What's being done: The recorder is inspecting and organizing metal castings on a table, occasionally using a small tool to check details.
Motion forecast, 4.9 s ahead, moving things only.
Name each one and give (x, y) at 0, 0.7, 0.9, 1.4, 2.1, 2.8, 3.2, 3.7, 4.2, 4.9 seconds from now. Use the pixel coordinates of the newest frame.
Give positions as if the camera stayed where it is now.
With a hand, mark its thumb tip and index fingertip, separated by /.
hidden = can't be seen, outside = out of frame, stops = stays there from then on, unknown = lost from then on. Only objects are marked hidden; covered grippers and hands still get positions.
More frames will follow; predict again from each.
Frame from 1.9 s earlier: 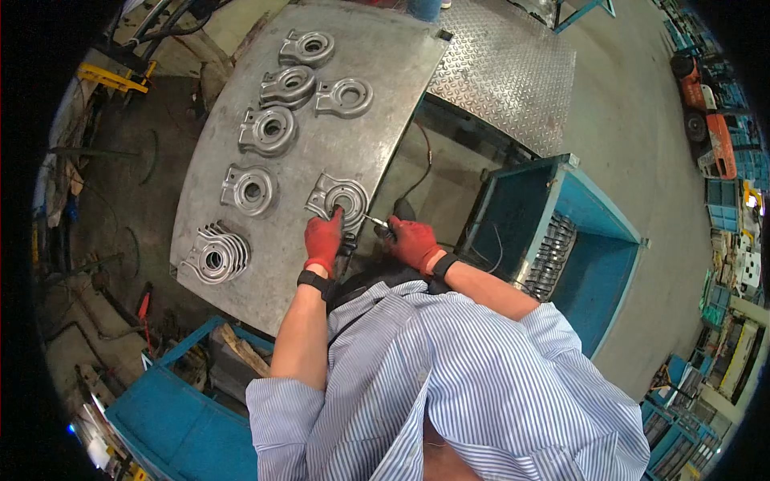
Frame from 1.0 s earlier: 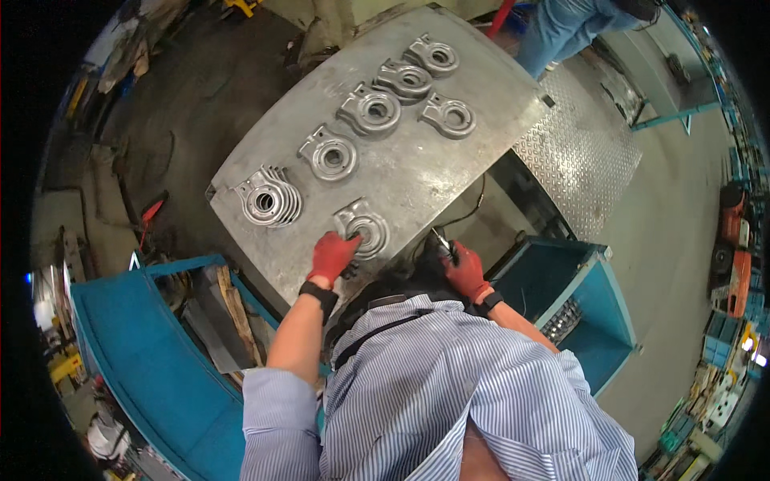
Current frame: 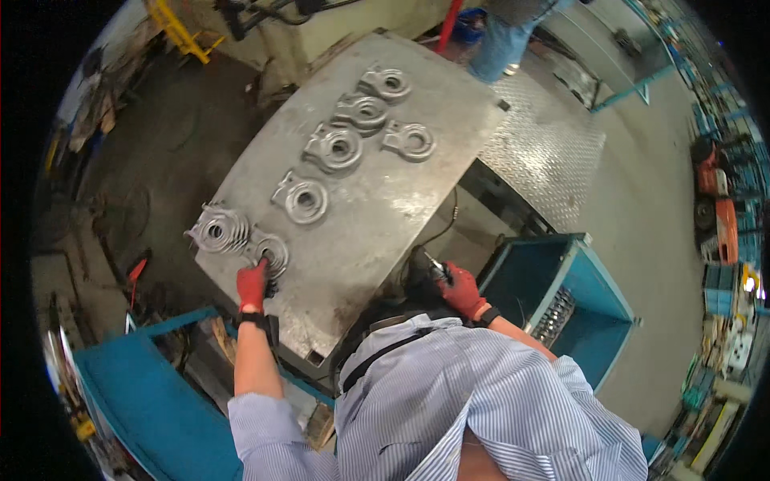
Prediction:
small pneumatic deburring tool: (439, 268) (494, 254) (508, 260) (477, 255) (420, 272) (413, 268) (411, 271) (416, 271) (428, 269) (438, 272)
ring-shaped metal casting: (411, 141) (407, 140) (402, 141) (393, 185) (375, 235) (378, 239) (377, 238) (379, 239) (360, 259) (265, 253)
left hand: (268, 261)/(257, 272) (436, 154)/(419, 129) (431, 151)/(420, 119) (399, 196)/(381, 179) (373, 245)/(347, 245) (377, 249)/(354, 248) (375, 247)/(354, 249) (378, 248)/(354, 247) (362, 265)/(340, 265) (268, 254)/(248, 254)
right hand: (437, 280)/(444, 264) (489, 261)/(494, 256) (501, 265)/(508, 259) (472, 263)/(478, 253) (419, 281)/(426, 272) (413, 284)/(420, 271) (412, 283)/(418, 266) (413, 284)/(418, 266) (427, 283)/(431, 264) (438, 285)/(443, 266)

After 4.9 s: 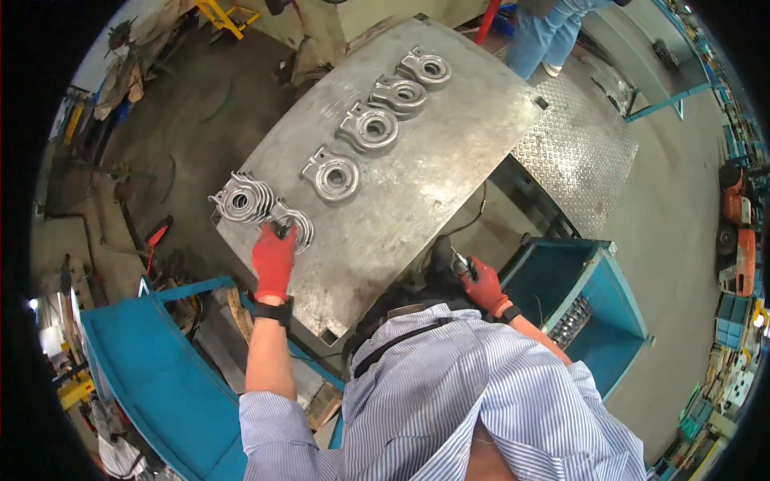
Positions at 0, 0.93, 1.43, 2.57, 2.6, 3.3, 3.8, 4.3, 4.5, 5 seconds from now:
small pneumatic deburring tool: (463, 262) (474, 263) (452, 265) (425, 260) (425, 260) (424, 261) (424, 263) (436, 262) (443, 262) (453, 258)
ring-shaped metal casting: (332, 176) (332, 172) (385, 229) (384, 231) (384, 231) (380, 231) (381, 230) (375, 243) (315, 240) (278, 229)
left hand: (294, 227)/(274, 225) (326, 182)/(298, 169) (385, 249)/(385, 253) (385, 241)/(363, 236) (385, 241)/(363, 236) (382, 239)/(358, 236) (383, 240)/(357, 239) (367, 254)/(352, 247) (307, 246)/(303, 250) (339, 206)/(310, 187)
right hand: (462, 275)/(469, 258) (468, 275)/(476, 258) (451, 279)/(458, 260) (426, 272)/(432, 259) (425, 272)/(432, 258) (422, 274)/(429, 260) (423, 275)/(429, 261) (431, 272)/(438, 255) (437, 273)/(443, 255) (447, 270)/(457, 251)

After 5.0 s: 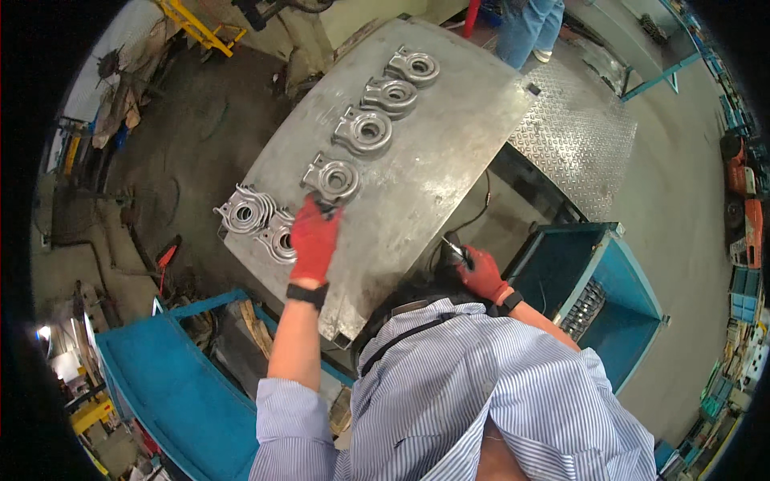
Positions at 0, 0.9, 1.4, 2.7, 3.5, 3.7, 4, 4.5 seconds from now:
small pneumatic deburring tool: (460, 253) (477, 254) (481, 259) (444, 258) (440, 258) (440, 257) (453, 247) (457, 250)
ring-shaped metal casting: (333, 179) (328, 176) (329, 179) (401, 228) (400, 228) (403, 227) (401, 230) (279, 239)
left hand: (341, 210)/(312, 194) (362, 186)/(337, 151) (337, 166)/(310, 151) (401, 236)/(374, 237) (400, 234)/(373, 235) (402, 233)/(374, 236) (400, 236)/(372, 238) (277, 248)/(268, 252)
right hand: (455, 265)/(463, 245) (475, 266)/(481, 250) (478, 271)/(483, 256) (444, 269)/(448, 254) (439, 271)/(443, 252) (440, 270)/(444, 252) (449, 260)/(454, 241) (452, 263)/(460, 242)

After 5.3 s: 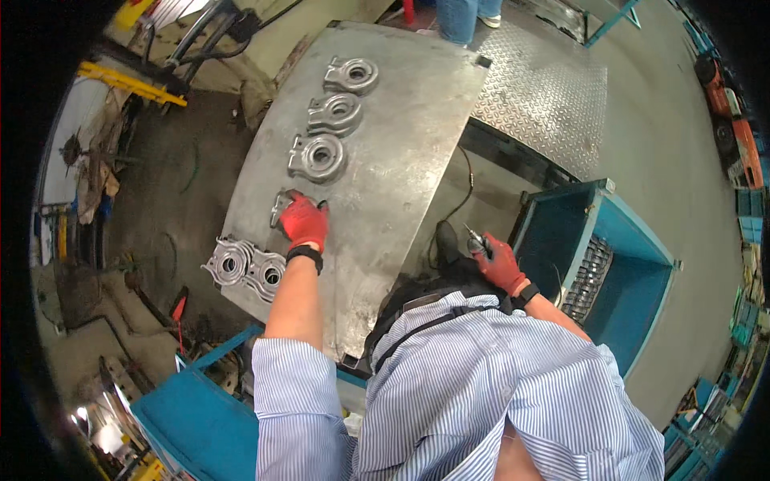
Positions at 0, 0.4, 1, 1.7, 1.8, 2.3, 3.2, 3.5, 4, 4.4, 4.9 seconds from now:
small pneumatic deburring tool: (479, 242) (473, 241) (435, 254) (421, 252) (421, 252) (420, 255) (450, 245) (450, 246) (410, 240) (278, 237) (270, 250)
ring-shaped metal casting: (292, 213) (298, 211) (365, 244) (374, 239) (375, 239) (373, 240) (351, 255) (270, 282) (271, 274) (279, 271) (270, 281)
left hand: (323, 208)/(287, 191) (310, 206)/(282, 199) (361, 261)/(365, 266) (370, 251)/(360, 246) (368, 250)/(359, 246) (375, 248)/(359, 246) (350, 262)/(331, 262) (270, 287)/(262, 294) (260, 286)/(252, 295) (265, 280)/(275, 277) (265, 288)/(271, 276)
right hand: (474, 250)/(480, 239) (468, 251)/(474, 236) (439, 267)/(440, 245) (425, 264)/(428, 251) (424, 265)/(427, 253) (424, 269)/(426, 253) (447, 258)/(449, 237) (450, 260)/(451, 240) (407, 257)/(409, 243) (276, 244)/(286, 248) (267, 257)/(276, 255)

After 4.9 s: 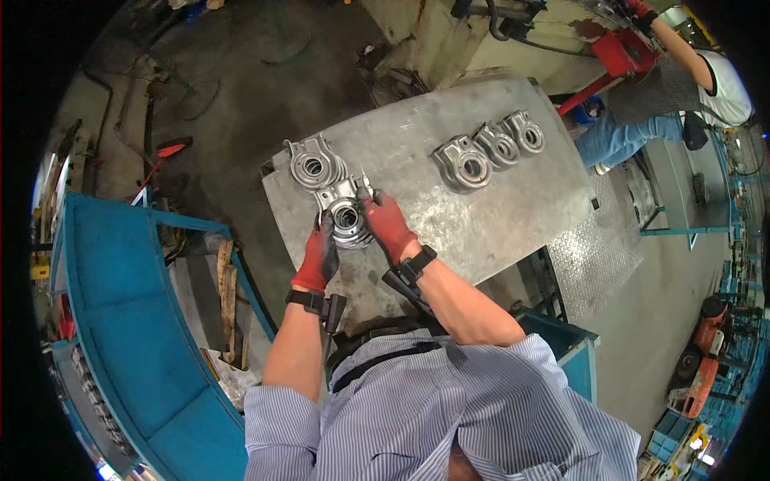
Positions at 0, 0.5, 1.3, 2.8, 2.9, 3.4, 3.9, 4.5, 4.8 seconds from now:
small pneumatic deburring tool: (368, 189) (373, 187) (563, 283) (473, 292) (470, 290) (464, 291) stops
ring-shaped metal casting: (466, 164) (466, 164) (463, 160) (443, 252) stops
left hand: (327, 213)/(339, 208) (327, 213)/(331, 207) (486, 194)/(484, 154) (446, 260)/(416, 252) (444, 257)/(414, 249) stops
right hand: (363, 193)/(365, 198) (372, 194)/(374, 196) (555, 287)/(552, 279) (474, 305)/(478, 297) (471, 304)/(475, 293) (463, 304)/(469, 292) stops

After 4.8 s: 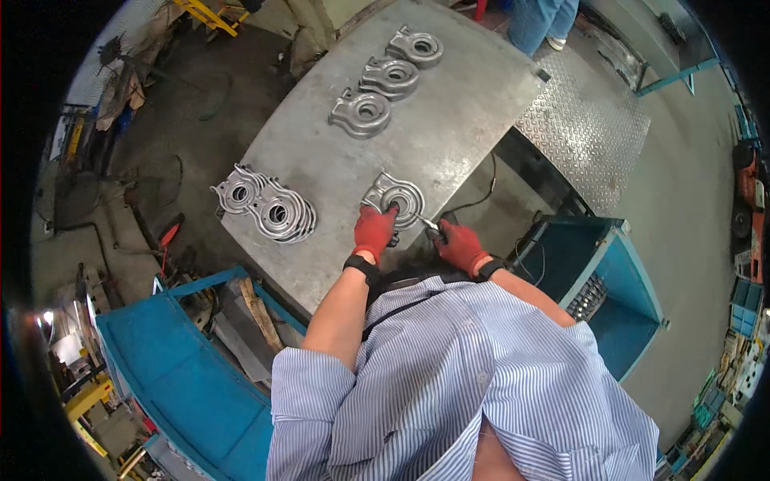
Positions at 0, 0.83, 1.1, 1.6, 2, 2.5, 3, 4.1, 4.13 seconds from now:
small pneumatic deburring tool: (433, 227) (485, 215) (492, 222) (504, 224) (486, 226) (462, 237) (466, 233) (436, 230) (436, 231)
ring-shaped metal casting: (395, 201) (304, 138) stops
ring-shaped metal casting: (362, 113) (362, 113) (362, 113) (353, 110) (356, 155) (408, 204) (414, 199) (401, 202) (402, 201)
left hand: (397, 207)/(371, 207) (344, 139)/(317, 134) (406, 125)/(381, 101) (381, 105)/(365, 86) (347, 157)/(337, 151) (392, 224)/(386, 230) (411, 206)/(390, 199) (398, 206)/(378, 211) (398, 206)/(378, 211)
right hand: (437, 238)/(442, 223) (479, 227)/(485, 214) (486, 232)/(496, 218) (497, 234)/(502, 224) (480, 236)/(483, 224) (460, 251)/(466, 231) (464, 244)/(465, 225) (440, 244)/(443, 227) (440, 245)/(443, 226)

